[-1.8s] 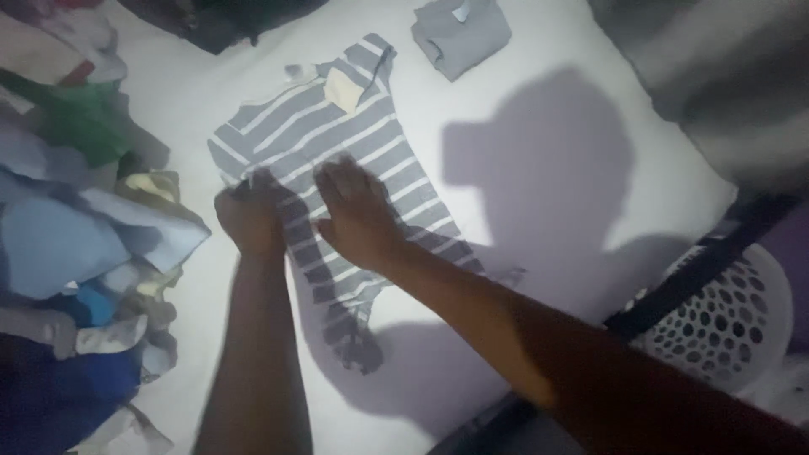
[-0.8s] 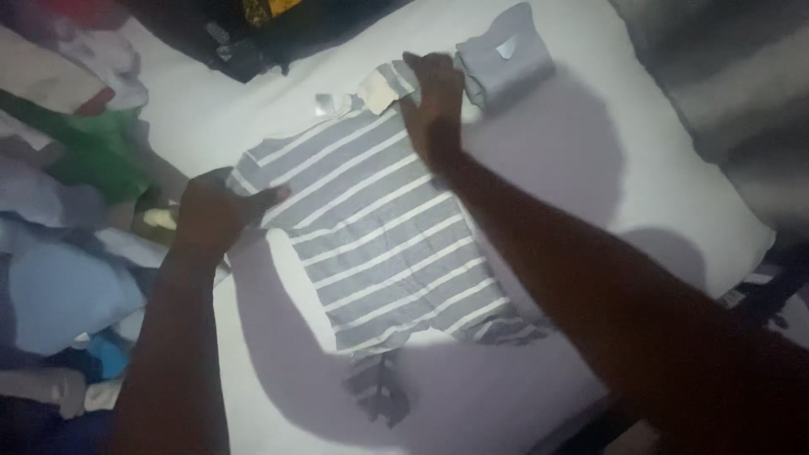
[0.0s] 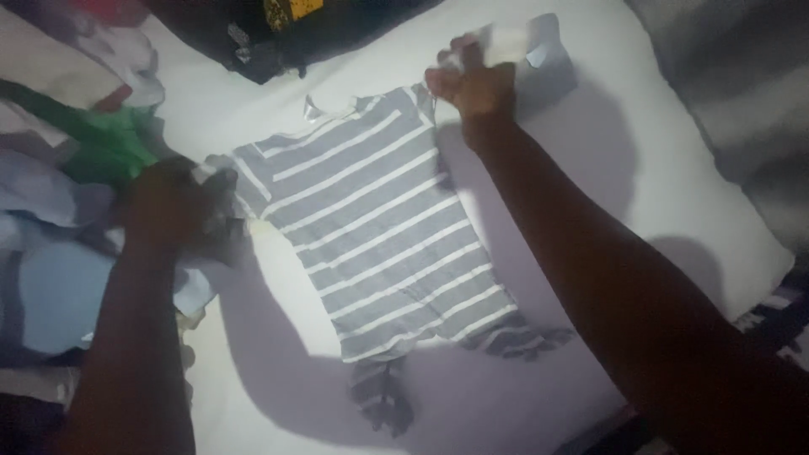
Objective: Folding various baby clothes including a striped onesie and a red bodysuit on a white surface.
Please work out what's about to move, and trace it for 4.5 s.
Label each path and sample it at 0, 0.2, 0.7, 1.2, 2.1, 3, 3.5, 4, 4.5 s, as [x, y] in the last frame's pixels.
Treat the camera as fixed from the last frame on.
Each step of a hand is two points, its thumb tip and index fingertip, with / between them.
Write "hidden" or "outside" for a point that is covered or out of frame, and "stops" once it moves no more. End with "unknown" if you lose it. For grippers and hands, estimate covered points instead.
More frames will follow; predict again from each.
gray and white striped baby onesie: [380, 233] [377, 229] [378, 235] [380, 250] [373, 256] [394, 264] [389, 260] [386, 262] [379, 261]
left hand: [220, 178]/[192, 179] [224, 193]/[198, 184] [226, 181]/[199, 193] [254, 181]/[225, 185] [251, 177]/[231, 181] [314, 177]/[305, 187] [314, 197]/[309, 188] [275, 199]/[262, 182] [156, 186]/[165, 190]
right hand: [453, 70]/[465, 54] [429, 101]/[477, 39] [312, 407]/[326, 379] [354, 407]/[352, 385] [334, 404]/[344, 384] [386, 385]/[393, 347] [387, 385]/[389, 352] outside/[367, 424] outside

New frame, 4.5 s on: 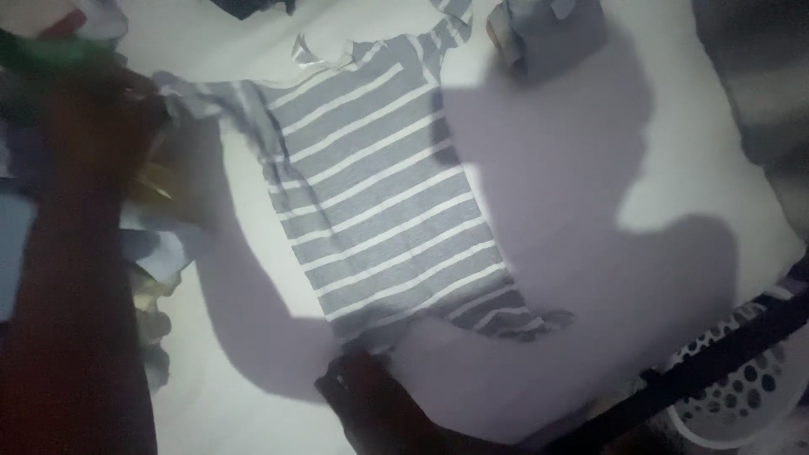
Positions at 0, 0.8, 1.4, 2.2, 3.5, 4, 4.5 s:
gray and white striped baby onesie: [382, 197] [364, 195] [360, 223] [383, 247] [346, 196] [356, 183] [361, 184]
left hand: [142, 95]/[152, 102] [382, 291]/[351, 254] [354, 362]/[334, 360] [423, 450]/[404, 441] [314, 257]/[309, 244] [375, 251]/[345, 205] [388, 297]/[342, 250]
right hand: [358, 440]/[359, 416] [420, 286]/[419, 237] [460, 314]/[468, 289] [516, 400]/[512, 389] [409, 204]/[423, 175] [389, 237]/[395, 172] [413, 285]/[426, 217]

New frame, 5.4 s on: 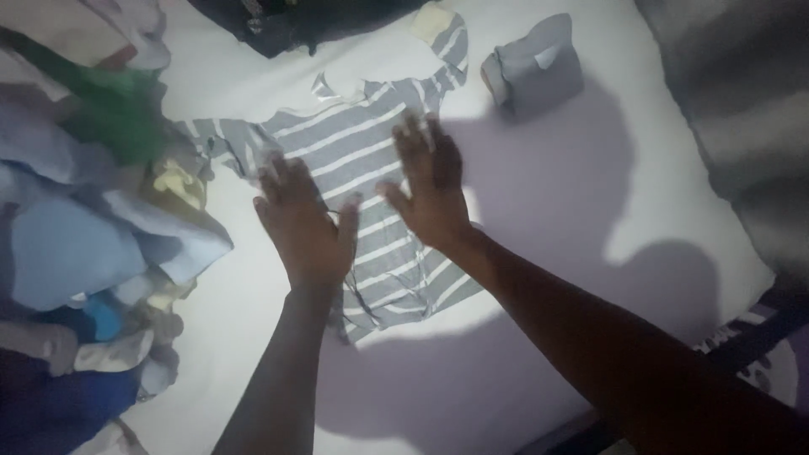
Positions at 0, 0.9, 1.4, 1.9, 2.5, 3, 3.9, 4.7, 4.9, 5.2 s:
left hand: [352, 199]/[289, 164] [204, 137]/[219, 120] [174, 145]/[152, 121] [170, 158]/[159, 156] [141, 160]/[128, 152] [217, 170]/[203, 155] [357, 146]/[378, 93] [288, 158]/[259, 100] [317, 157]/[279, 98] [313, 122]/[324, 136]
right hand: [378, 192]/[399, 132] [441, 44]/[438, 57] [466, 59]/[462, 39] [470, 46]/[483, 38] [434, 58]/[440, 26] [452, 57]/[448, 28] [452, 40]/[464, 37] [405, 63]/[421, 71] [395, 77]/[407, 65] [338, 155]/[325, 147]

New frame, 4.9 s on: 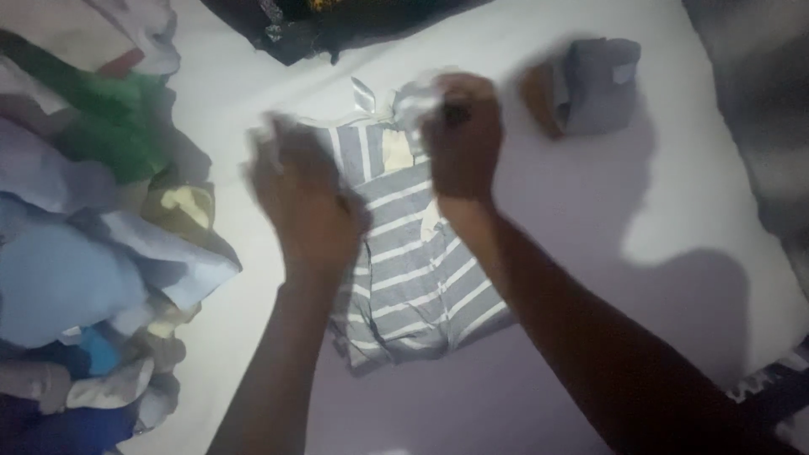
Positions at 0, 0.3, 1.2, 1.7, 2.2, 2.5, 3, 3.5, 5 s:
gray and white striped baby onesie: [398, 230] [395, 235] [392, 253] [392, 262] [404, 301] [432, 380] [455, 396] [452, 395] [462, 427]
left hand: [342, 193]/[304, 131] [341, 157]/[349, 168] [306, 216]/[289, 216] [358, 324]/[342, 334] [365, 388]/[356, 399] outside outside outside outside
right hand: [431, 109]/[442, 95] [366, 191]/[352, 183] [403, 207]/[377, 164] [455, 275]/[490, 247] [501, 341]/[516, 342] [535, 415]/[549, 415] [559, 450]/[573, 427] [562, 451]/[581, 448] [531, 452]/[517, 418]

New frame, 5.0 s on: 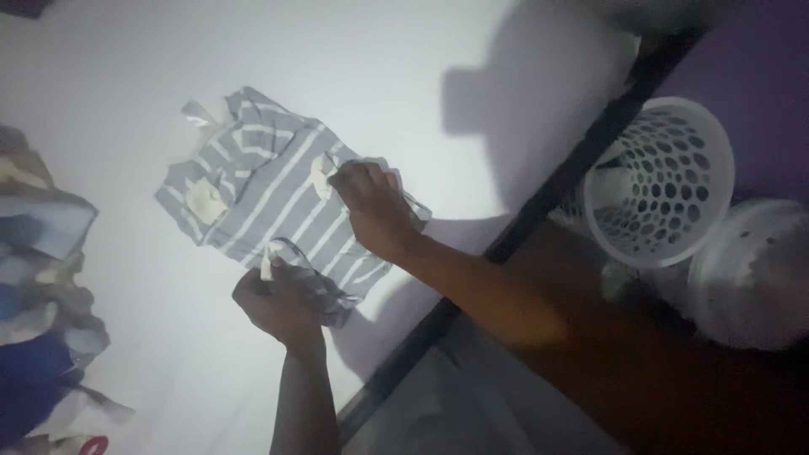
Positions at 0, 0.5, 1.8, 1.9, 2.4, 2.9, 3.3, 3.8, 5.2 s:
gray and white striped baby onesie: [288, 205] [285, 214] [265, 199] [266, 199] [277, 199] [288, 188] [282, 187] [288, 187] [225, 173]
left hand: [277, 260]/[261, 269] [248, 263]/[238, 257] [276, 220]/[223, 196] [288, 230]/[234, 206] [352, 269]/[289, 252] [325, 293]/[323, 261] [349, 284]/[324, 259] [321, 222]/[262, 190] [140, 217]/[163, 217]
right hand: [359, 205]/[333, 178] [326, 188]/[308, 161] [275, 228]/[256, 167] [287, 237]/[272, 178] [345, 268]/[328, 211] [387, 221]/[369, 210] [363, 243]/[380, 222] [311, 216]/[293, 148] [256, 95]/[261, 86]

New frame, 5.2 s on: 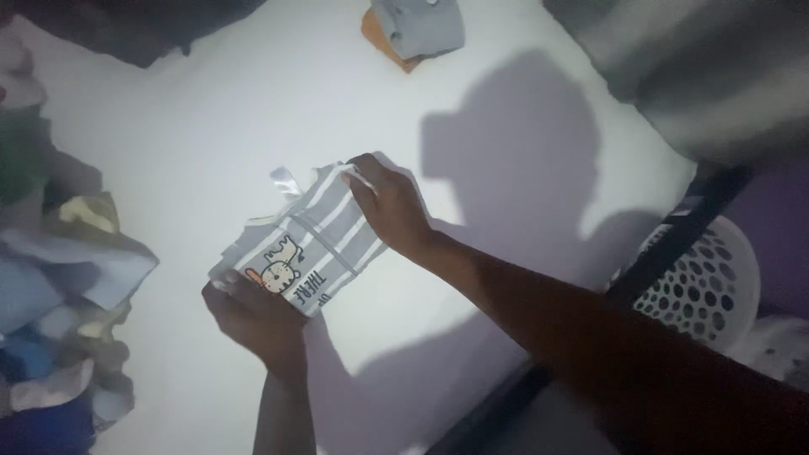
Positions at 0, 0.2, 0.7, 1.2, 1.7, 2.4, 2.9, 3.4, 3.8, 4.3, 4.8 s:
gray and white striped baby onesie: [307, 240] [310, 246] [322, 235] [313, 232] [325, 232] [309, 242] [330, 250] [330, 248] [405, 199] [447, 131] [440, 94]
left hand: [228, 275]/[243, 275] [233, 268]/[238, 269] [307, 253]/[269, 233] [322, 260]/[263, 239] [291, 263]/[224, 290] [261, 302]/[284, 284] [294, 288]/[291, 277] [300, 280]/[293, 267] [373, 227]/[360, 216] [415, 158]/[405, 147] [406, 126]/[393, 117]
right hand: [348, 176]/[351, 169] [342, 184]/[342, 170] [323, 220]/[306, 183] [324, 264]/[323, 189] [324, 268]/[324, 198] [311, 277]/[300, 251] [362, 231]/[350, 224] [356, 207]/[374, 194] [447, 162]/[464, 160] [495, 92]/[508, 91] [490, 61]/[512, 45]

